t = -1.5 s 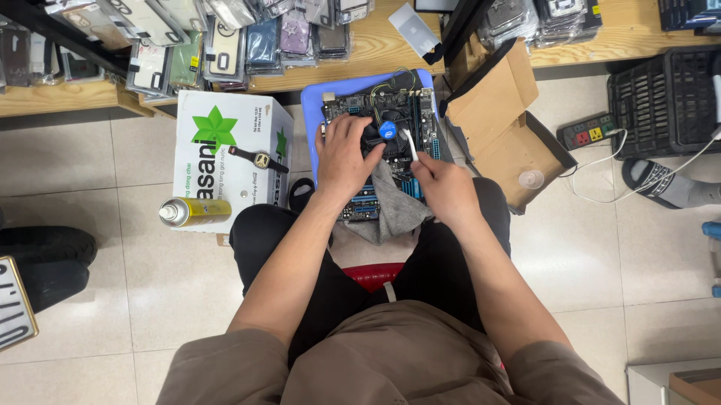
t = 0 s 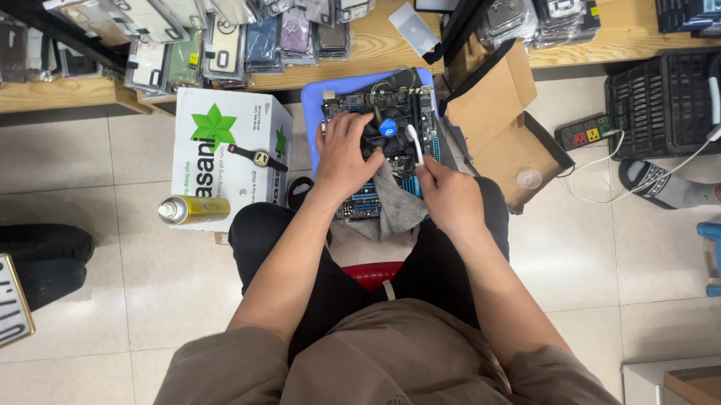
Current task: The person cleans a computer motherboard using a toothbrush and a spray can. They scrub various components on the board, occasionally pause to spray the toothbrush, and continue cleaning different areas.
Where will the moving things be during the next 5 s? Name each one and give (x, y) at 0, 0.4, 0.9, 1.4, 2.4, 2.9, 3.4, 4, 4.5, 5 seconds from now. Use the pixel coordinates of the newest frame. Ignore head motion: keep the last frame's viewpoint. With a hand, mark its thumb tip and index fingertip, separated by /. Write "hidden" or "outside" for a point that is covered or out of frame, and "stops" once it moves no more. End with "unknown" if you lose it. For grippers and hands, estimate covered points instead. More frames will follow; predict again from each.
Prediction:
right hand: (421, 169)/(423, 159) (411, 164)/(413, 154) (418, 155)/(418, 148) (418, 165)/(419, 155) (427, 160)/(427, 151) (412, 164)/(416, 157) (408, 175)/(412, 164) (423, 168)/(424, 155) (410, 165)/(414, 157) (413, 171)/(414, 162)

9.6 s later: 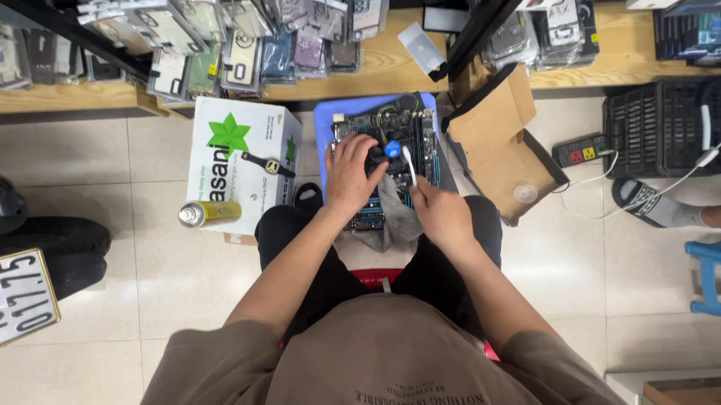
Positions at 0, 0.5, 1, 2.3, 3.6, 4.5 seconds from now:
right hand: (411, 191)/(415, 186) (425, 196)/(427, 184) (415, 182)/(417, 172) (417, 187)/(417, 179) (413, 192)/(415, 184) (414, 193)/(417, 183)

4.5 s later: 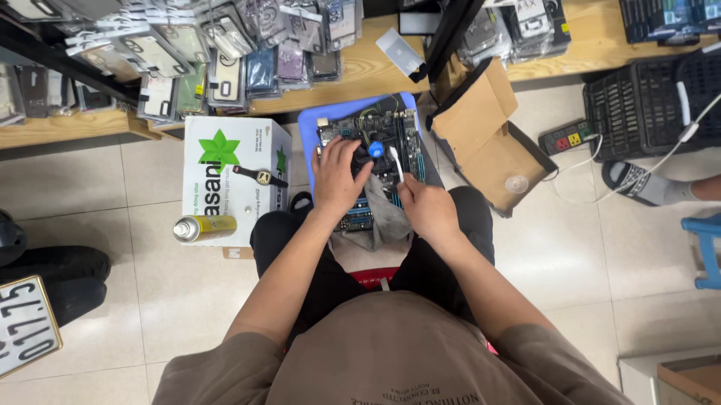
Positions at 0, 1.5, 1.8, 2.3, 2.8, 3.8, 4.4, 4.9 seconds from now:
white toothbrush: (399, 168) (399, 166) (398, 165) (413, 171) (402, 163) (414, 185) (400, 166) (403, 164)
right hand: (401, 187)/(403, 178) (399, 182)/(400, 173) (399, 180)/(401, 172) (419, 191)/(419, 181) (405, 181)/(408, 171) (421, 208)/(421, 197) (403, 185)/(404, 174) (403, 181)/(405, 173)

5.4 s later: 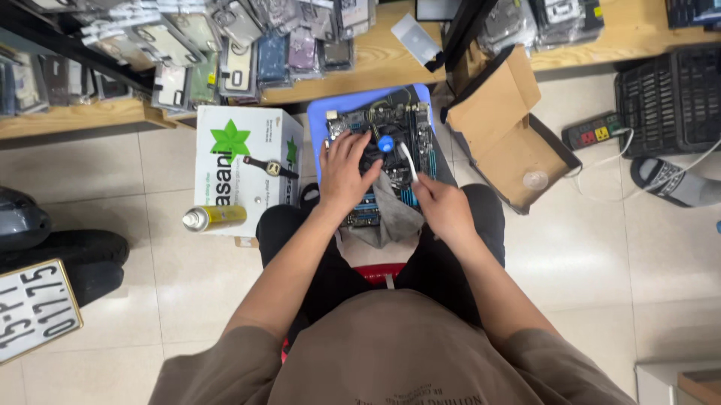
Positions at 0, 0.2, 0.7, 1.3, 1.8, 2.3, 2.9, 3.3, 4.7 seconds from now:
left hand: (380, 160)/(370, 133) (376, 158)/(368, 131) (374, 160)/(369, 130) (380, 164)/(371, 149) (382, 164)/(372, 151) (374, 161)/(367, 131) (378, 160)/(368, 140) stops
right hand: (415, 185)/(416, 177) (409, 180)/(411, 172) (411, 187)/(413, 178) (415, 181)/(413, 177) (403, 188)/(408, 178) (427, 195)/(427, 183) (411, 181)/(413, 169) stops

